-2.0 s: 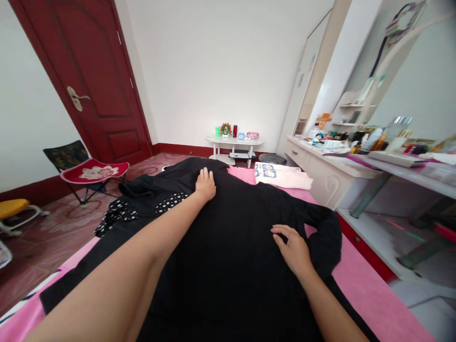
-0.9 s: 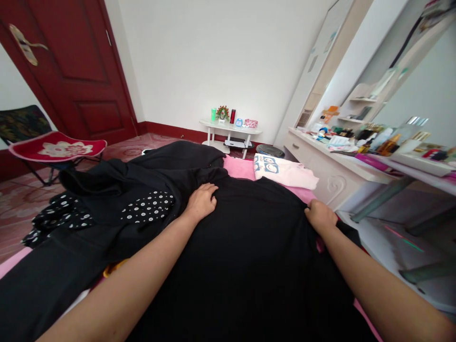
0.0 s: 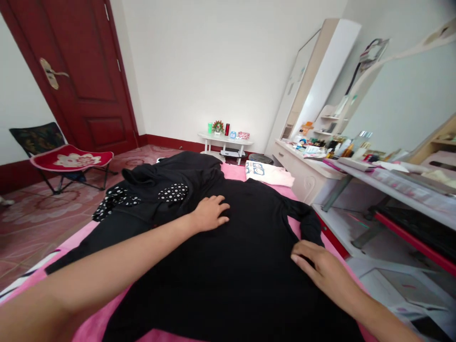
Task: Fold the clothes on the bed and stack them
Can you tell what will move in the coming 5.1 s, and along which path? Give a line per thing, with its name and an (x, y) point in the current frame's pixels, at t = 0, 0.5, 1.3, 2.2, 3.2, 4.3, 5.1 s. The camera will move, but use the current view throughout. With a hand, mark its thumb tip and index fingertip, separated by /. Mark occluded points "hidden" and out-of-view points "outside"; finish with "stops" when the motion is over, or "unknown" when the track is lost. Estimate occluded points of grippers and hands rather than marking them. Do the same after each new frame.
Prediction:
black long-sleeved top: (239, 256) (239, 256) (228, 254) (230, 252) (244, 224) (248, 251) (263, 241)
left hand: (223, 221)/(226, 212) (189, 240)/(195, 237) (182, 129)/(182, 126) (172, 251)/(162, 256) (230, 214)/(229, 203) (227, 213)/(227, 203) (188, 310)/(193, 316)
right hand: (293, 261)/(293, 263) (253, 229)/(249, 224) (252, 230)/(248, 227) (235, 196)/(239, 195) (227, 181)/(229, 176) (228, 223)/(227, 209) (247, 265)/(242, 269)

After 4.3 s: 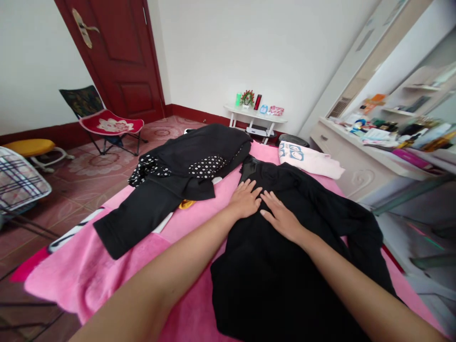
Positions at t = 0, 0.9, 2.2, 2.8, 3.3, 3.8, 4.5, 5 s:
black long-sleeved top: (285, 247) (341, 260) (297, 241) (289, 243) (299, 264) (299, 264) (299, 226) (291, 206)
left hand: (262, 200)/(262, 188) (232, 318)/(241, 330) unknown
right hand: (263, 211)/(261, 195) (314, 287)/(309, 292) (394, 215)/(392, 212) (365, 169)/(361, 177) (279, 276)/(277, 235) (283, 257)/(284, 225) unknown

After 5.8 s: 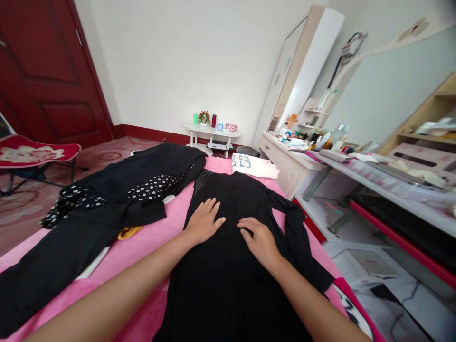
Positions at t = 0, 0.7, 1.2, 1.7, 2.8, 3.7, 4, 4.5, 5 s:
black long-sleeved top: (235, 242) (233, 287) (231, 253) (218, 248) (223, 230) (228, 231) (220, 261) stops
left hand: (225, 217)/(221, 203) (226, 229)/(241, 216) (211, 209)/(217, 199) (199, 163)/(209, 163) (234, 209)/(232, 196) (233, 208)/(224, 188) (223, 196)/(219, 186) (229, 214)/(227, 195) (256, 255)/(265, 257)
right hand: (247, 228)/(240, 223) (272, 188)/(267, 162) (293, 270)/(294, 259) (250, 264)/(248, 243) (230, 177)/(228, 174) (232, 175)/(232, 170) (222, 181)/(223, 176) (230, 209)/(233, 198) (288, 313)/(280, 306)

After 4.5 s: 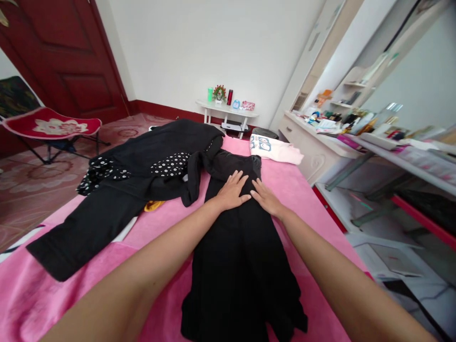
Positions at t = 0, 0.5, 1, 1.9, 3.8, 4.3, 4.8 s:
black long-sleeved top: (239, 237) (239, 237) (232, 246) (236, 235) (229, 236) (252, 235) (245, 237)
left hand: (250, 197)/(248, 177) (281, 241)/(291, 244) (291, 241)/(267, 243) outside/(284, 275) (141, 90)/(136, 80) (265, 283)/(284, 296) (250, 176)/(239, 167)
right hand: (251, 191)/(253, 181) (315, 301)/(306, 293) (297, 294)/(296, 286) outside (246, 208)/(246, 198) (271, 201)/(265, 195) (248, 210)/(248, 200)

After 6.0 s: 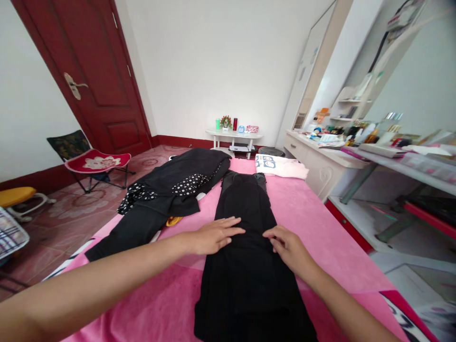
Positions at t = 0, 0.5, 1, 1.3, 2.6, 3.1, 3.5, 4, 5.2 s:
black long-sleeved top: (246, 247) (244, 230) (244, 215) (244, 217) (251, 188) stops
left hand: (229, 240)/(246, 231) (221, 270)/(235, 271) (228, 178)/(224, 169) (248, 194)/(249, 189) (225, 196)/(236, 187) (228, 207)/(231, 201) (226, 199)/(230, 202) (225, 201)/(228, 202) (237, 197)/(232, 194)
right hand: (273, 240)/(262, 236) (276, 274)/(258, 268) (266, 191)/(271, 182) (245, 190)/(246, 185) (284, 205)/(277, 192) (277, 219)/(273, 204) (276, 214)/(273, 205) (277, 213)/(273, 205) (267, 201)/(267, 197)

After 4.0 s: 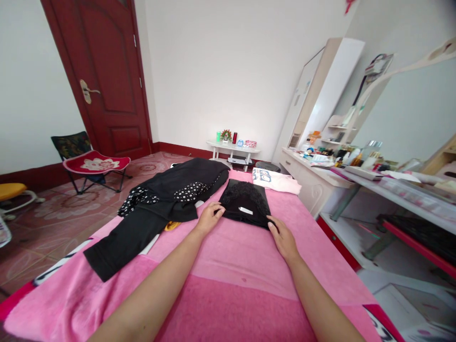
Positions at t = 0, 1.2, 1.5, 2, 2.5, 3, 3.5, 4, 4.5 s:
black long-sleeved top: (245, 202) (245, 201) (259, 216) (273, 254) (272, 240) (276, 221) (274, 217) (277, 166) (275, 177)
left hand: (223, 210)/(226, 211) (235, 207)/(230, 203) (247, 220)/(246, 209) (250, 279)/(258, 249) (240, 264)/(243, 255) (248, 200)/(250, 190) (250, 198)/(246, 191) stops
right hand: (271, 224)/(267, 216) (262, 213)/(262, 209) (241, 243)/(239, 231) (258, 220)/(263, 212) (248, 260)/(253, 230) (276, 224)/(275, 214) (280, 225)/(278, 220) (277, 168)/(276, 160) (260, 199)/(261, 191)

